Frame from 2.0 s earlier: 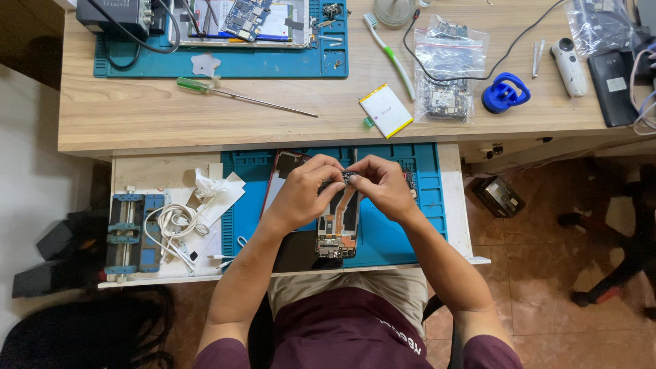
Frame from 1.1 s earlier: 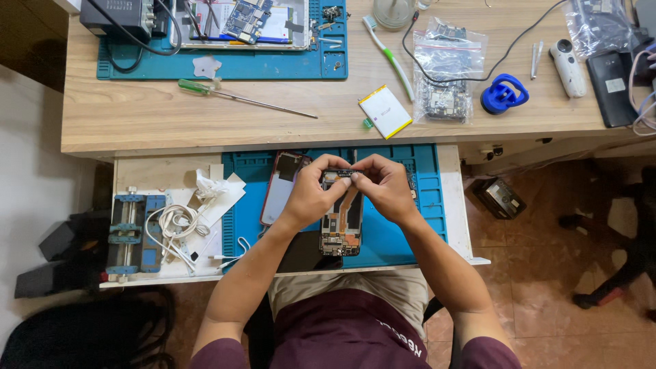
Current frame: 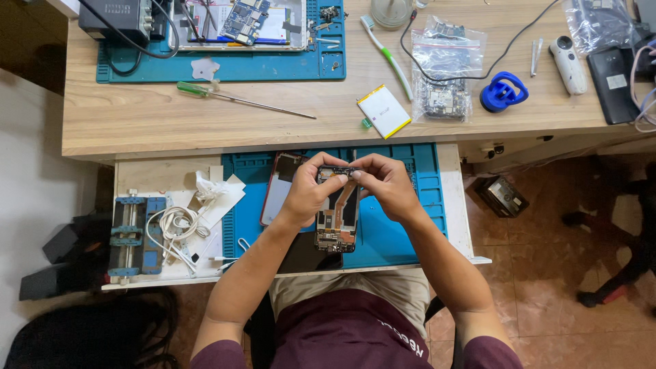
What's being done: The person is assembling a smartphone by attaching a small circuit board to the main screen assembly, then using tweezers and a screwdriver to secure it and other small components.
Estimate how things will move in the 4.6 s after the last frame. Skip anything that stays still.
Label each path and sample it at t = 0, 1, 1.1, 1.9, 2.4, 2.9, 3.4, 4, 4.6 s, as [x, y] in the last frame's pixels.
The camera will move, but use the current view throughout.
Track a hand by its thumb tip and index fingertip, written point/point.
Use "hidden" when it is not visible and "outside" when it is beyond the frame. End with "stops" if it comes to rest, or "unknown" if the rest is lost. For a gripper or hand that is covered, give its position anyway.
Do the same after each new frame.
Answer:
opened smartphone screen assembly with orange flex cable: [337, 209] [338, 209] [338, 209] [348, 205] [347, 210] [347, 209] [337, 164] [316, 132] [326, 125]
left hand: [346, 178]/[347, 164] [344, 178]/[346, 164] [344, 179]/[346, 164] [347, 174]/[345, 171] [343, 179]/[340, 180] [343, 177]/[342, 177] [356, 183]/[340, 130] [322, 155]/[322, 101] [331, 148]/[344, 102]
right hand: [354, 171]/[349, 166] [352, 173]/[348, 167] [351, 173]/[349, 167] [363, 165]/[360, 160] [358, 171]/[354, 166] [359, 170]/[355, 164] [371, 155]/[370, 151] [363, 147]/[377, 114] [374, 141]/[378, 128]

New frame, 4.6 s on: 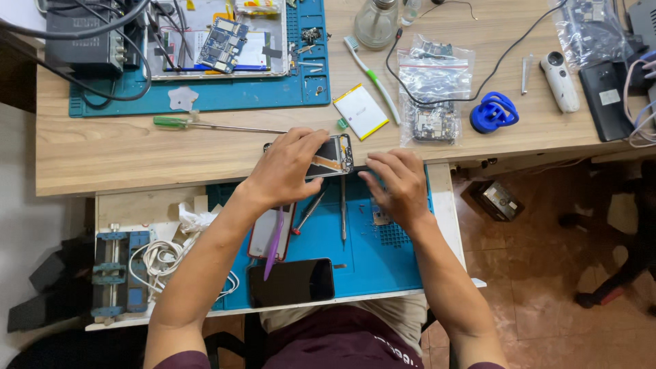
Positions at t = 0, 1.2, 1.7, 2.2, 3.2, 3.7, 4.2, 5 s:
left hand: [316, 181]/[328, 135] [335, 148]/[342, 141] [336, 146]/[336, 151] [337, 147]/[337, 152] [334, 143]/[336, 147] stops
right hand: [361, 173]/[364, 160] [341, 168]/[344, 150] [344, 169]/[342, 152] [344, 169]/[344, 151] [345, 161]/[345, 150] [347, 158]/[347, 147] [347, 157]/[347, 149] [352, 156]/[340, 152]

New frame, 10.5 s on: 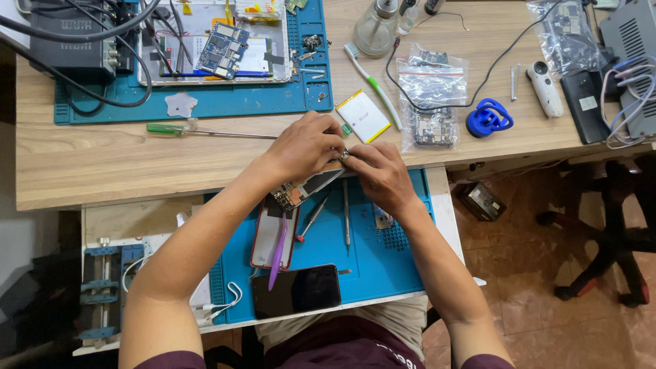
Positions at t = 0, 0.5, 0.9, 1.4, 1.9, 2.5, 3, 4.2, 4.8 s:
left hand: [337, 155]/[336, 155] [337, 154]/[335, 155] [337, 154]/[334, 153] [337, 154]/[333, 154] [337, 153]/[333, 154] [338, 155]/[332, 155] [335, 151]/[331, 149] [331, 141]/[329, 142] [330, 141]/[329, 141]
right hand: [354, 162]/[342, 161] [355, 162]/[343, 161] [353, 162]/[343, 161] [355, 163]/[346, 159] [354, 163]/[346, 160] [354, 163]/[349, 159] [340, 171]/[345, 155] stops

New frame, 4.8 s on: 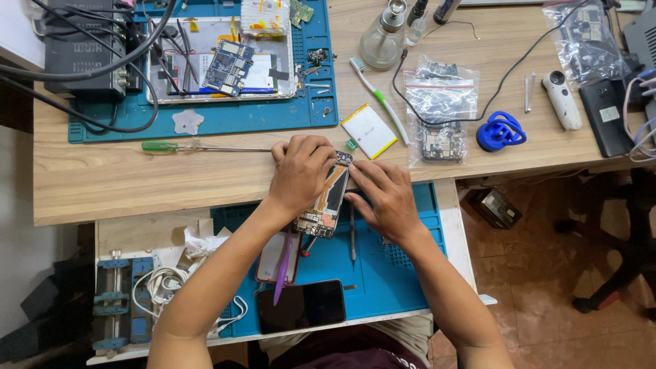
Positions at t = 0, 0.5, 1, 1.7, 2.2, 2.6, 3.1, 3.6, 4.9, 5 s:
right hand: [344, 193]/[348, 167] [344, 192]/[348, 167] [351, 168]/[342, 163] stops

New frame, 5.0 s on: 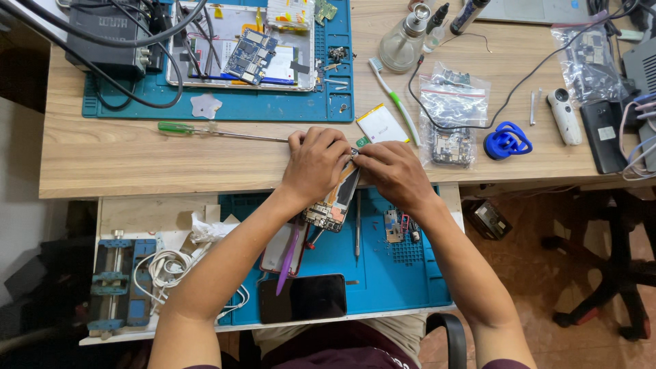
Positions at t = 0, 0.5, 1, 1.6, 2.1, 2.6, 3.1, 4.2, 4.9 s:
opened smartphone screen assembly with orange flex cable: [333, 189] [333, 189] [333, 189] [334, 189] [333, 189] [333, 188] [332, 188] [335, 189] [373, 213]
left hand: [347, 156]/[346, 155] [346, 156]/[345, 155] [347, 155]/[346, 155] [346, 156]/[345, 156] [346, 155]/[344, 156] [346, 158]/[346, 157] [347, 157]/[346, 157] [347, 156]/[344, 155] [323, 171]/[327, 154]
right hand: [362, 165]/[356, 162] [361, 165]/[357, 162] [362, 164]/[356, 161] [363, 168]/[356, 163] [364, 168]/[356, 162] [362, 166]/[355, 161] [360, 163]/[355, 162] [345, 209]/[361, 194] [398, 216]/[386, 182]

